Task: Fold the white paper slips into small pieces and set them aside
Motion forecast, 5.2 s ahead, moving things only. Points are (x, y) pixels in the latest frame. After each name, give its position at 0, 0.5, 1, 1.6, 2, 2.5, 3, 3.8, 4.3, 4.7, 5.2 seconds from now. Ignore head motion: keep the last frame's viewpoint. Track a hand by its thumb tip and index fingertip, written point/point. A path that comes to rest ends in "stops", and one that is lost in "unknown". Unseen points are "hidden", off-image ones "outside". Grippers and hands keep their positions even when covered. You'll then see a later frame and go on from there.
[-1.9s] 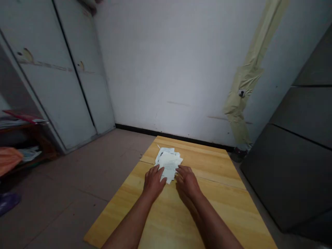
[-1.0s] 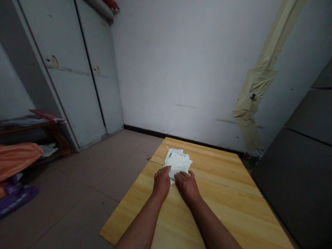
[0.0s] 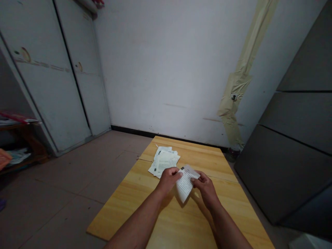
white printed paper slip: (186, 183) (189, 202) (189, 192) stops
left hand: (181, 173)/(182, 177) (178, 204)/(186, 206) (176, 196)/(182, 179) (179, 201)/(187, 194) (180, 201)/(187, 196) (181, 201)/(185, 198) (181, 202)/(185, 198) (182, 204)/(186, 196) (182, 203)/(186, 195) (182, 203)/(188, 195) (182, 207)/(186, 199)
right hand: (192, 178)/(191, 173) (201, 215)/(197, 218) (197, 190)/(197, 196) (196, 190)/(193, 190) (196, 188)/(194, 190) (195, 188)/(194, 189) (196, 187)/(193, 189) (198, 185)/(196, 187) (189, 203)/(185, 200) (197, 206)/(194, 205) (197, 204)/(193, 204)

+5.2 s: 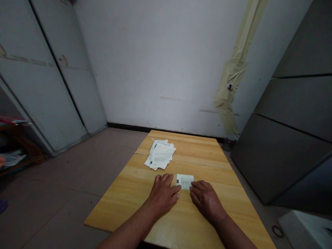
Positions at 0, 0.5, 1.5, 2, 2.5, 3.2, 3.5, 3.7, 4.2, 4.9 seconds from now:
left hand: (178, 195)/(181, 188) (180, 189)/(179, 190) (178, 188)/(178, 181) (173, 185)/(179, 182) (176, 186)/(180, 187) (173, 189)/(180, 171) (175, 193)/(186, 176) (175, 191)/(184, 177) (176, 192)/(181, 191) (181, 188)/(181, 194)
right hand: (192, 192)/(189, 192) (194, 184)/(191, 173) (194, 187)/(190, 183) (192, 185)/(189, 184) (194, 185)/(190, 185) (193, 184)/(189, 180) (189, 183)/(184, 176) (192, 183)/(186, 182) (190, 192)/(185, 189) (191, 185)/(193, 192)

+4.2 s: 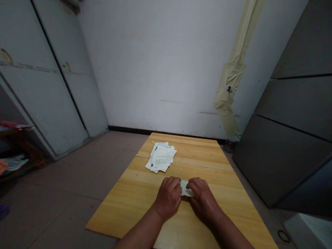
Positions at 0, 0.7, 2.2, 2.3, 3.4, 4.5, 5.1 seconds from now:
left hand: (177, 195)/(182, 194) (182, 191)/(182, 197) (173, 201)/(185, 191) (174, 200)/(184, 191) (179, 203)/(186, 195) (179, 203)/(188, 194) (182, 209)/(189, 194)
right hand: (191, 195)/(185, 192) (192, 188)/(194, 195) (191, 183)/(192, 186) (191, 182)/(192, 186) (190, 180)/(191, 183) stops

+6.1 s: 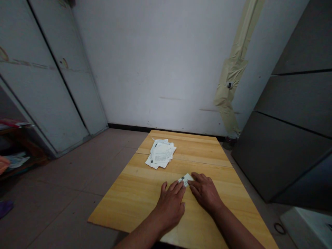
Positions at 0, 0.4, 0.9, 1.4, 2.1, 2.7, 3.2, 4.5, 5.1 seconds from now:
white printed paper slip: (186, 181) (183, 181) (185, 181) (190, 190) (188, 190) (187, 188) (187, 188) (187, 187) (186, 185)
left hand: (182, 204)/(187, 188) (183, 204)/(186, 188) (180, 204)/(185, 192) (181, 207)/(191, 197) (185, 208)/(190, 203) (185, 208)/(191, 204) (185, 209)/(190, 204) (185, 205)/(191, 204) (189, 205)/(194, 200)
right hand: (192, 184)/(188, 182) (187, 182)/(180, 173) (190, 184)/(185, 185) (189, 194)/(190, 197) (196, 198)/(191, 198) (194, 190)/(194, 193) (194, 190)/(193, 191) (196, 192)/(194, 189) (197, 188)/(191, 187)

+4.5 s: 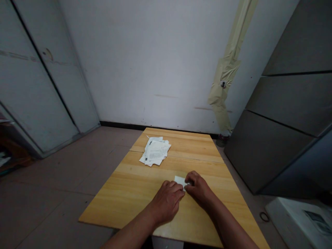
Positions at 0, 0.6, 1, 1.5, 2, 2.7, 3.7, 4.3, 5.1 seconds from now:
left hand: (179, 200)/(184, 199) (182, 200)/(187, 195) (169, 192)/(180, 187) (178, 191)/(180, 193) (175, 185)/(175, 188) (175, 184)/(176, 187) (177, 184)/(182, 184) (176, 183)/(182, 186) (176, 190)/(177, 189)

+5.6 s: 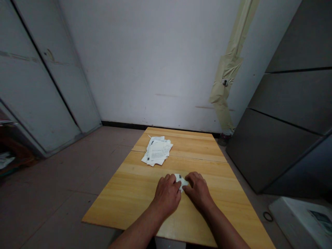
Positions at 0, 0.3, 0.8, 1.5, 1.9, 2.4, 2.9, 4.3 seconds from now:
left hand: (179, 190)/(180, 188) (179, 191)/(181, 188) (179, 191)/(180, 187) (180, 198)/(184, 198) (186, 202)/(186, 190) (177, 191)/(177, 191) (173, 183)/(177, 186) (170, 185)/(175, 186)
right hand: (188, 186)/(186, 182) (190, 184)/(186, 180) (187, 186)/(185, 180) (186, 188)/(182, 190) (187, 182)/(181, 182) (186, 185)/(180, 182) (189, 179)/(181, 173) (184, 184)/(176, 179)

